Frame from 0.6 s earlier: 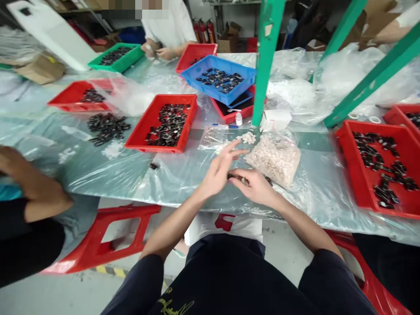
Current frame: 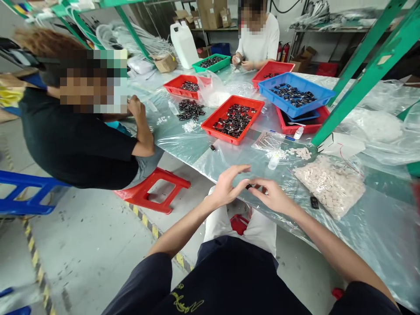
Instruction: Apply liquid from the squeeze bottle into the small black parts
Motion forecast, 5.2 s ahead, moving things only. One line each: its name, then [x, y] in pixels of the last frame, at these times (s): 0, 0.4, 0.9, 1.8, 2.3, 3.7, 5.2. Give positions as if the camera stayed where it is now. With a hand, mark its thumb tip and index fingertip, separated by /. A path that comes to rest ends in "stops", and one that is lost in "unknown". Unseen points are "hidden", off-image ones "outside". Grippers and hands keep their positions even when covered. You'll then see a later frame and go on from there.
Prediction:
small black plastic part: [249, 186] [237, 169] [210, 154] [259, 163] [283, 174] [293, 169] [295, 170]
left hand: [248, 180]/[252, 167] [205, 162]/[207, 158] [204, 182]/[205, 177] [245, 167]/[247, 163] [278, 174]/[280, 175] [277, 165]/[276, 158] [274, 163]/[270, 156]
right hand: [248, 187]/[243, 188] [235, 167]/[236, 169] [211, 154]/[211, 153] [259, 164]/[260, 164] [284, 175]/[281, 174] [293, 171]/[291, 170] [297, 170]/[293, 170]

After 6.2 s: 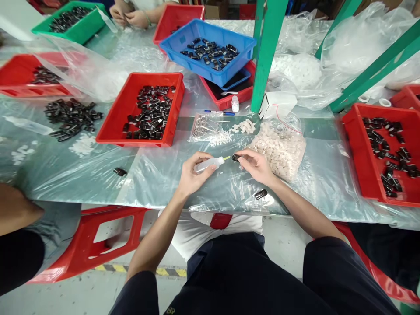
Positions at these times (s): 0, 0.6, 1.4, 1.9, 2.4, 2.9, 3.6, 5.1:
translucent squeeze bottle with yellow nozzle: [208, 164] [205, 167] [205, 171] [205, 171] [204, 170] [203, 169] [199, 156] [197, 160]
small black plastic part: [236, 157] [236, 160] [235, 166] stops
left hand: [217, 165]/[212, 161] [215, 168]/[211, 162] [215, 172]/[211, 165] [216, 174]/[211, 166] [215, 174]/[211, 166] [214, 171]/[210, 164] [210, 159]/[202, 149] [210, 162]/[210, 158]
right hand: [238, 158]/[233, 157] [238, 160]/[232, 160] [238, 164]/[230, 165] [238, 166]/[229, 165] [237, 166]/[229, 166] [236, 167]/[229, 164] [231, 172]/[233, 162] [232, 172]/[232, 163]

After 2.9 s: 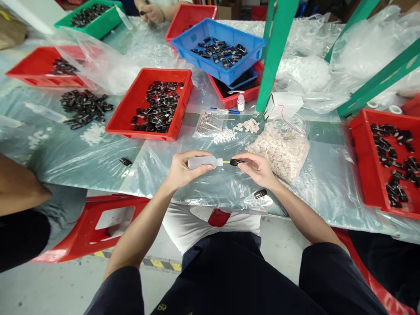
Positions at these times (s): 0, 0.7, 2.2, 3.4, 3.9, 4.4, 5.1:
translucent squeeze bottle with yellow nozzle: [204, 163] [203, 149] [201, 153] [197, 157] stops
left hand: [215, 166]/[212, 159] [212, 153]/[205, 144] [211, 156]/[212, 153] [210, 163]/[209, 155] stops

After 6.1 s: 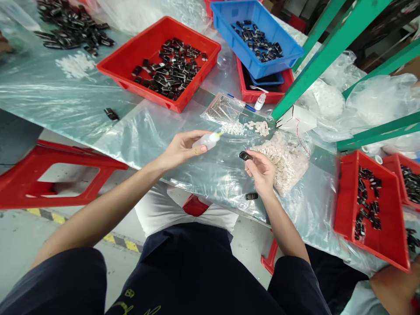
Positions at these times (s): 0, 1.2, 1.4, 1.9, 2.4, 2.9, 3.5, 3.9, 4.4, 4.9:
small black plastic part: [245, 157] [239, 156] [236, 157] [234, 160] [234, 163] [231, 162] [130, 65] hidden hidden hidden
small black plastic part: [251, 196] [251, 196] [251, 196] [251, 196] [251, 196] [251, 196] [251, 196] [251, 196] [252, 199] [248, 174]
left hand: [211, 149]/[214, 138] [225, 158]/[224, 160] [231, 153]/[226, 155] [235, 156]/[227, 158] [234, 160]/[232, 157] [229, 166]/[231, 154] [138, 76]/[129, 66] [151, 120]/[155, 120] [165, 128]/[166, 125] [167, 129]/[170, 127]
right hand: [247, 160]/[244, 152] [240, 159]/[241, 156] [237, 161]/[238, 158] [236, 164]/[235, 160] [235, 165]/[234, 163] [234, 166]/[233, 159] [241, 160]/[238, 159] [239, 160]/[236, 161] [254, 202]/[250, 196] [244, 179]/[244, 174]

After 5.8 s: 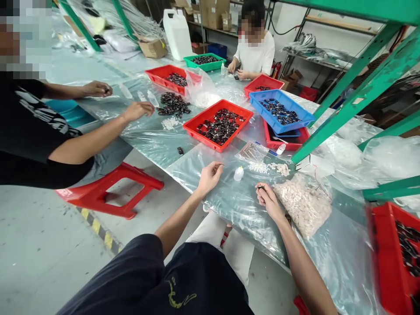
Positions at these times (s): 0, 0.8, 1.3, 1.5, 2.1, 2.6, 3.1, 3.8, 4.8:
translucent squeeze bottle with yellow nozzle: [239, 174] [239, 174] [239, 173] [239, 172] [234, 177] [231, 180] [232, 183] stops
left hand: [223, 166]/[224, 165] [235, 176]/[236, 168] [242, 179]/[242, 167] [242, 179]/[239, 172] [235, 181]/[236, 173] [236, 180]/[234, 177] [239, 185]/[235, 181] [239, 187]/[235, 181] [238, 189]/[235, 182]
right hand: [258, 188]/[256, 189] [256, 194]/[258, 201] [254, 194]/[256, 201] [255, 195]/[256, 202] [260, 190]/[262, 189] [262, 190]/[257, 186] [260, 192]/[254, 188] [259, 195]/[250, 192] [259, 196]/[251, 193]

